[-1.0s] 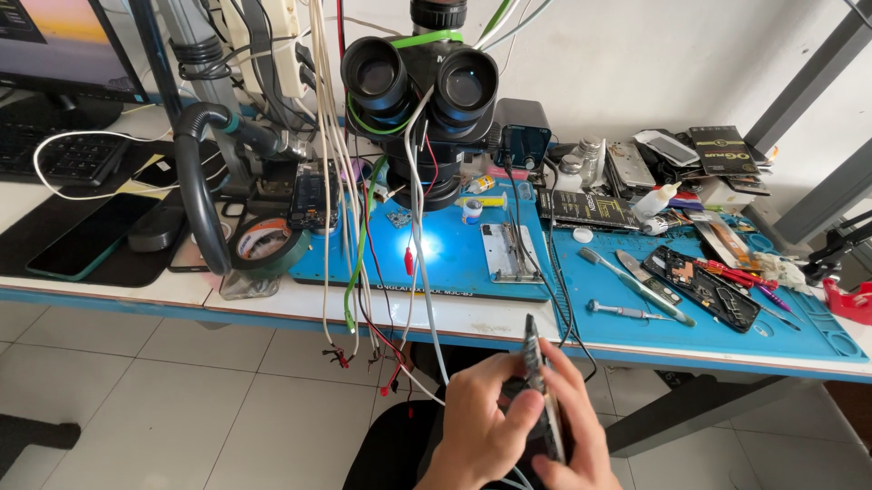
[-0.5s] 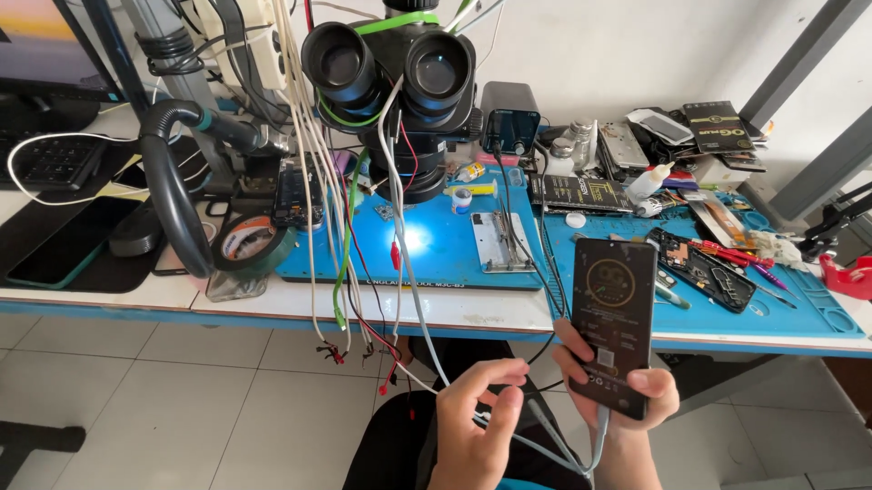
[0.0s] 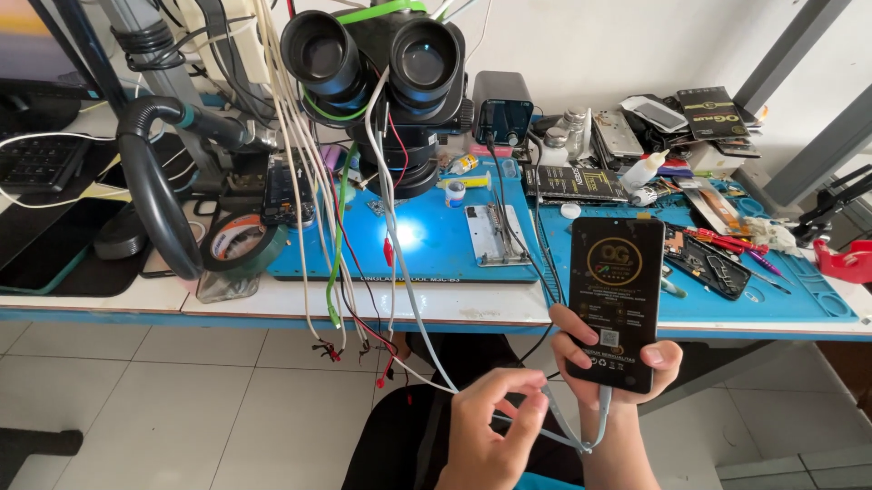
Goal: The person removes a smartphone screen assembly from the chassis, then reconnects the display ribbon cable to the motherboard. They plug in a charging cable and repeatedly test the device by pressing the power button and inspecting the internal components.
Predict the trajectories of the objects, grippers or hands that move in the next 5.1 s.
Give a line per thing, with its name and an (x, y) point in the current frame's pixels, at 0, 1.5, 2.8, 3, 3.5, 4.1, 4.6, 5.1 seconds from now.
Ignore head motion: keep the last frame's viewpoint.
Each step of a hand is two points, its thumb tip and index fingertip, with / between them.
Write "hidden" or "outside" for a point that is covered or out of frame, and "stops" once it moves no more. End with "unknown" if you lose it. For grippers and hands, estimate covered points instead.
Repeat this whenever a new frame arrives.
black smartphone with printed screen film: (613, 305) (626, 300) (645, 358) (650, 363) (644, 363) (637, 359) (638, 360) (622, 357)
light grey charging cable: (455, 389) (491, 389) (474, 399) stops
left hand: (540, 393)/(549, 379) (572, 404)/(581, 398) (602, 437)/(613, 385) (603, 452)/(615, 384) (603, 455)/(615, 380) (605, 452)/(614, 375) (606, 456)/(614, 375) (605, 455)/(606, 370)
right hand: (644, 350)/(617, 260) (649, 350)/(623, 269) (612, 404)/(652, 333) (617, 413)/(637, 316) (617, 413)/(622, 313) (616, 412)/(623, 318) (617, 415)/(633, 323) (615, 411)/(591, 325)

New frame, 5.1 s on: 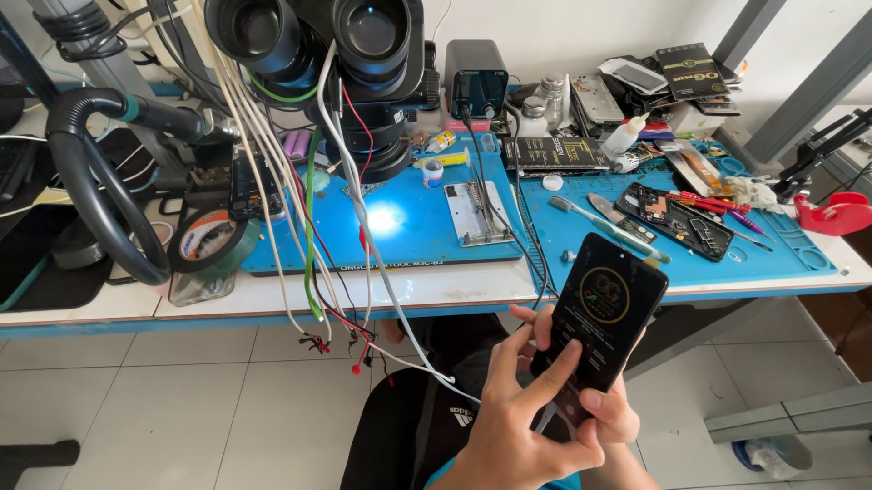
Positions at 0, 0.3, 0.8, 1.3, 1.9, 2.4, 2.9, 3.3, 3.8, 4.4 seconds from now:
black smartphone with printed screen film: (597, 331) (595, 329) (601, 312) (626, 303) (628, 307) (632, 309) (626, 299) (612, 292) stops
light grey charging cable: (452, 388) (452, 386) (455, 390) (453, 386) (452, 387) (462, 384) (478, 384) (487, 385) stops
left hand: (584, 429)/(581, 345) (585, 422)/(577, 343) (599, 403)/(580, 334) (568, 397)/(555, 385) (556, 389)/(557, 378) (561, 391)/(561, 380) (579, 396)/(574, 386) (587, 392)/(578, 382) (588, 393)/(575, 371) (577, 388)/(571, 369)
right hand: (590, 386)/(565, 301) (589, 380)/(560, 298) (596, 360)/(578, 281) (618, 347)/(630, 261) (618, 349)/(634, 270) (622, 353)/(631, 279) (634, 339)/(621, 272) (630, 322)/(604, 267) stops

